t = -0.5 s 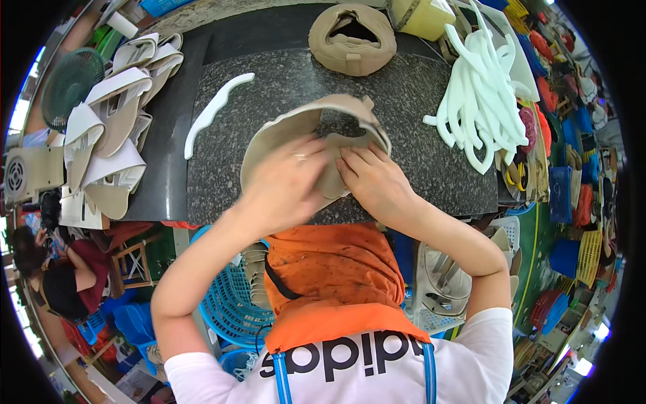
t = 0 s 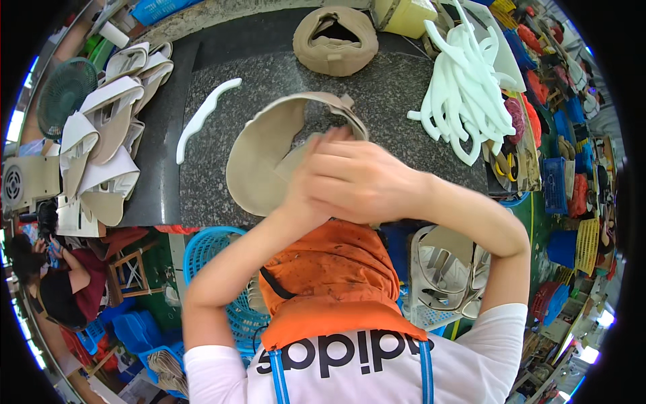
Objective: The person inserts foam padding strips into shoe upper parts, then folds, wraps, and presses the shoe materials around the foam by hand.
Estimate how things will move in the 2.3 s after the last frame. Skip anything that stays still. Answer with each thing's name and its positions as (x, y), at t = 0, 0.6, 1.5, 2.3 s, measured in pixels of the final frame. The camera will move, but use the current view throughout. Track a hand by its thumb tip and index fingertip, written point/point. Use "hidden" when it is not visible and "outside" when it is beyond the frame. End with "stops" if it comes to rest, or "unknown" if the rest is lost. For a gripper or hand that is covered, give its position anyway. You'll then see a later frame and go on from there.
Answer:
beige fabric cap with brim: (293, 154) (387, 126) (352, 145) (343, 29)
left hand: (356, 187)/(351, 151) (372, 174)/(382, 152) (347, 177)/(344, 144) (374, 58)/(366, 35)
right hand: (319, 204)/(321, 193) (409, 168)/(402, 152) (379, 166)/(368, 163) (377, 145)/(369, 150)

